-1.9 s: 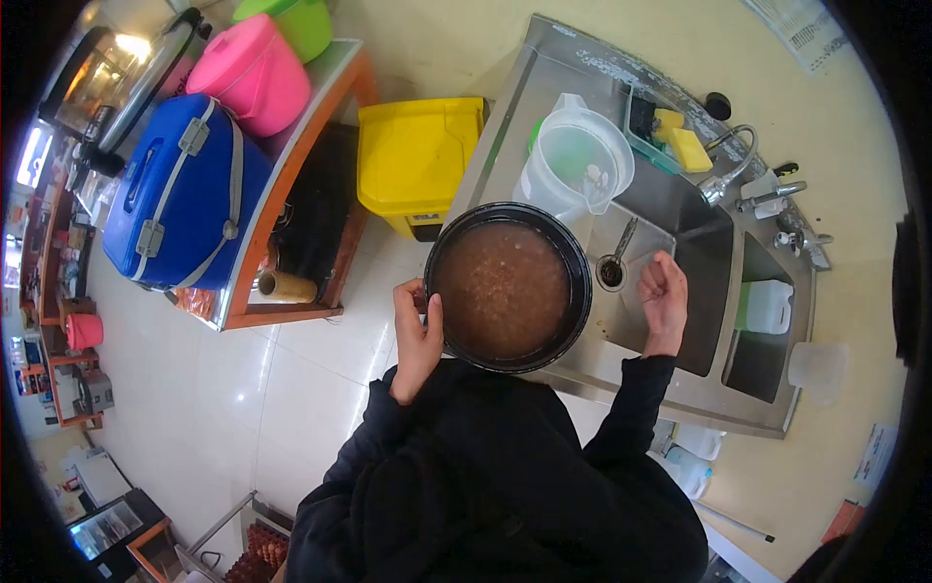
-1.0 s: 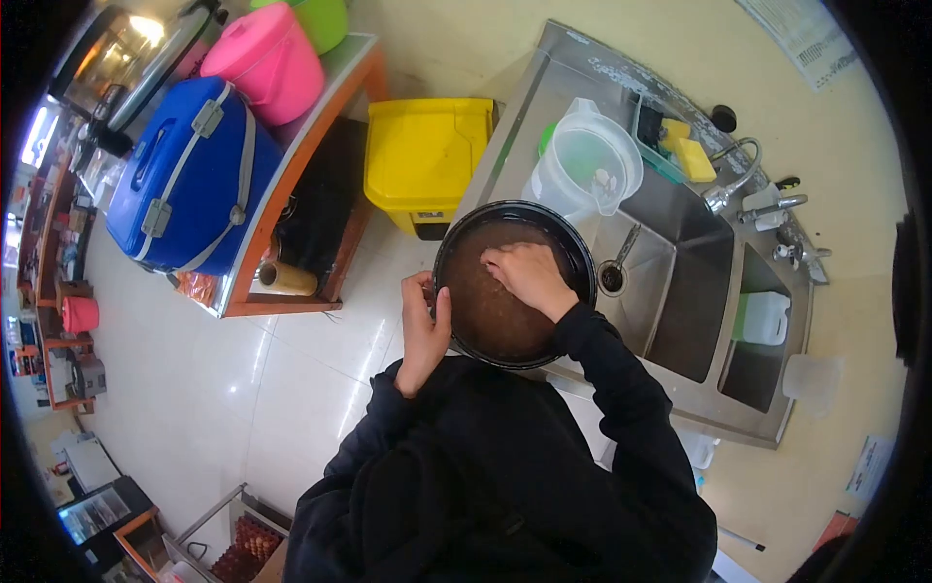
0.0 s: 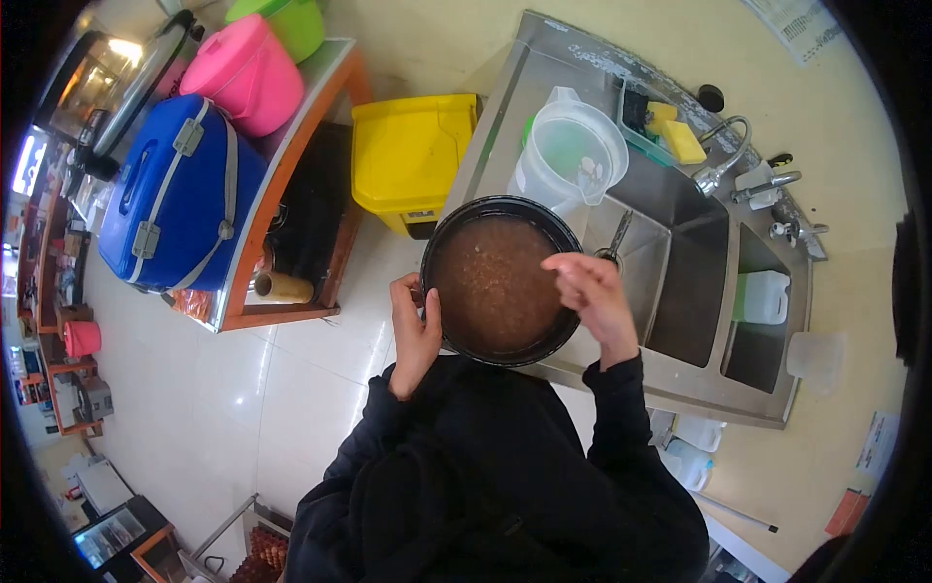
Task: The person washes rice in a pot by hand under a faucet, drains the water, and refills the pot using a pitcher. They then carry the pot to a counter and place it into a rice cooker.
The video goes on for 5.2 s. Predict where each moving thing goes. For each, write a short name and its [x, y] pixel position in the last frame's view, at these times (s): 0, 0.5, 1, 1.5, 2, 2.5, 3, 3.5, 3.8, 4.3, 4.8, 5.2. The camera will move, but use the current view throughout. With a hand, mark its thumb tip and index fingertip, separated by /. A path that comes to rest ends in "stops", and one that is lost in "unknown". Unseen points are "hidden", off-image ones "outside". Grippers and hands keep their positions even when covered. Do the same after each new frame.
black inner pot of rice: [501, 280] [505, 279] [504, 281] [457, 323] [260, 438] [164, 451] [97, 370] [68, 305] [63, 275] [65, 264] [56, 254] [49, 235]
left hand: [433, 292]/[423, 281] [434, 291]/[423, 281] [433, 274]/[424, 298] [370, 339]/[372, 371] [235, 477]/[254, 493] [164, 483]/[175, 495] [97, 400]/[105, 411] [60, 312]/[63, 325] [58, 280]/[60, 293] [59, 278]/[60, 287] [48, 268]/[50, 276] [45, 249]/[44, 255]
right hand: [569, 265]/[552, 264] [630, 288]/[632, 289] [578, 274]/[581, 290] [546, 295]/[563, 317] [285, 373]/[302, 380] [157, 405]/[169, 407] [94, 334]/[102, 333] [76, 292]/[81, 297] [68, 266]/[72, 271] [72, 244]/[74, 246] [64, 235]/[65, 236] [53, 222]/[55, 221]

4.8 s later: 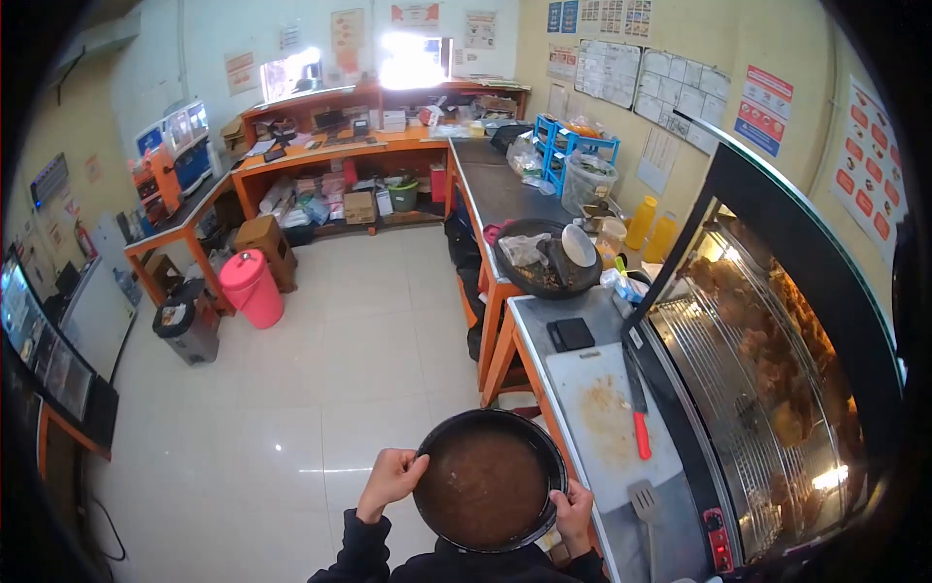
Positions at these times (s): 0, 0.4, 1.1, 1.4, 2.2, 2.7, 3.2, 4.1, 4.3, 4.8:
black inner pot of rice: [489, 480] [460, 320] [471, 197] [483, 193] [497, 197] [497, 194] [499, 193] [497, 195] [498, 198] [500, 205]
dark pink cloth: [492, 233] [492, 233] [492, 233] [492, 233] [492, 233] [495, 228] [488, 226] [470, 221] [476, 209] [480, 203]
left hand: [427, 458]/[410, 476] [410, 300]/[398, 313] [449, 184]/[440, 188] [468, 182]/[459, 185] [476, 196]/[479, 196] [483, 227]/[491, 223] [471, 217]/[474, 214] [484, 193]/[483, 192] [489, 195]/[488, 192] [482, 195]/[478, 195]
right hand: [555, 494]/[550, 494] [507, 333]/[511, 342] [496, 208]/[494, 210] [503, 203]/[501, 209] [521, 201]/[520, 210] [521, 198]/[519, 206] [521, 197]/[519, 205] [506, 205]/[500, 211] [504, 210]/[500, 214] [506, 218]/[504, 224]

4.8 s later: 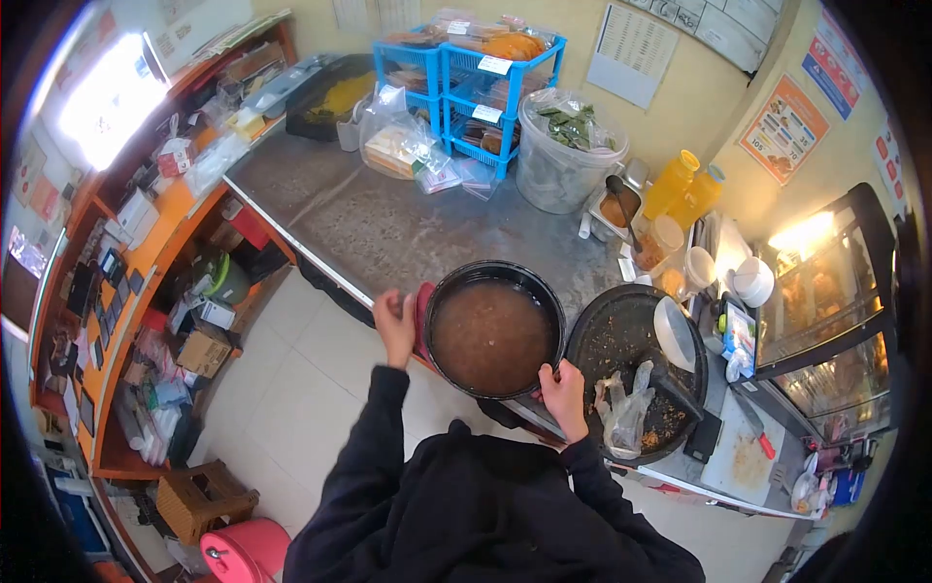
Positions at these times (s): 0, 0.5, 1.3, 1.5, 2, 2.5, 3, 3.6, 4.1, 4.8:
black inner pot of rice: [495, 329] [488, 331] [494, 335] [499, 334] [496, 329] [499, 333] [511, 328] [503, 322] [512, 323] [544, 333]
dark pink cloth: [422, 321] [431, 361] [426, 353] [427, 352] [422, 346] [427, 338] [432, 339] [439, 329] [442, 343] [442, 343]
left hand: [411, 303]/[401, 303] [443, 393]/[441, 393] [436, 369]/[438, 376] [434, 365]/[435, 372] [446, 375]/[448, 373] [442, 356]/[448, 360] [448, 354]/[454, 357] [432, 332]/[441, 319] [440, 286]/[436, 295] [492, 274]/[478, 283]
right hand: [544, 365]/[552, 379] [466, 394]/[473, 377] [511, 402]/[495, 393] [525, 401]/[512, 392] [421, 325]/[437, 324] [485, 393]/[468, 368] [445, 328]/[459, 311] [503, 391]/[482, 368] [542, 388]/[547, 368] [579, 400]/[582, 397]

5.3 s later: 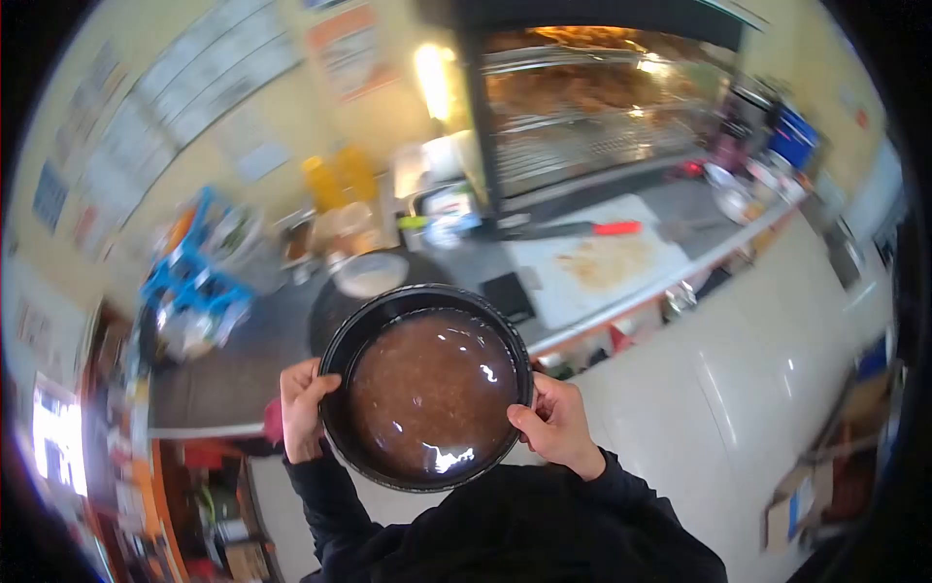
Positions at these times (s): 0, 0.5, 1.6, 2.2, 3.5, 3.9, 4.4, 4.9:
black inner pot of rice: [425, 388] [747, 301] [788, 106] [721, 60] [677, 89] [674, 97] [670, 94] hidden
white rice cooker lid: hidden hidden [666, 39] [666, 39] hidden hidden hidden [675, 70]
left hand: [335, 377]/[330, 387] [699, 268]/[698, 272] [769, 99]/[772, 100] [718, 59]/[723, 66] [657, 95]/[656, 97] [655, 103]/[653, 103] [663, 104]/[662, 106] [657, 93]/[655, 96]
right hand: [510, 411]/[513, 408] [780, 339]/[783, 346] [801, 111]/[802, 114] [722, 54]/[725, 54] [687, 79]/[686, 78] [683, 83]/[682, 81] [681, 66]/[681, 64] [686, 84]/[680, 72]

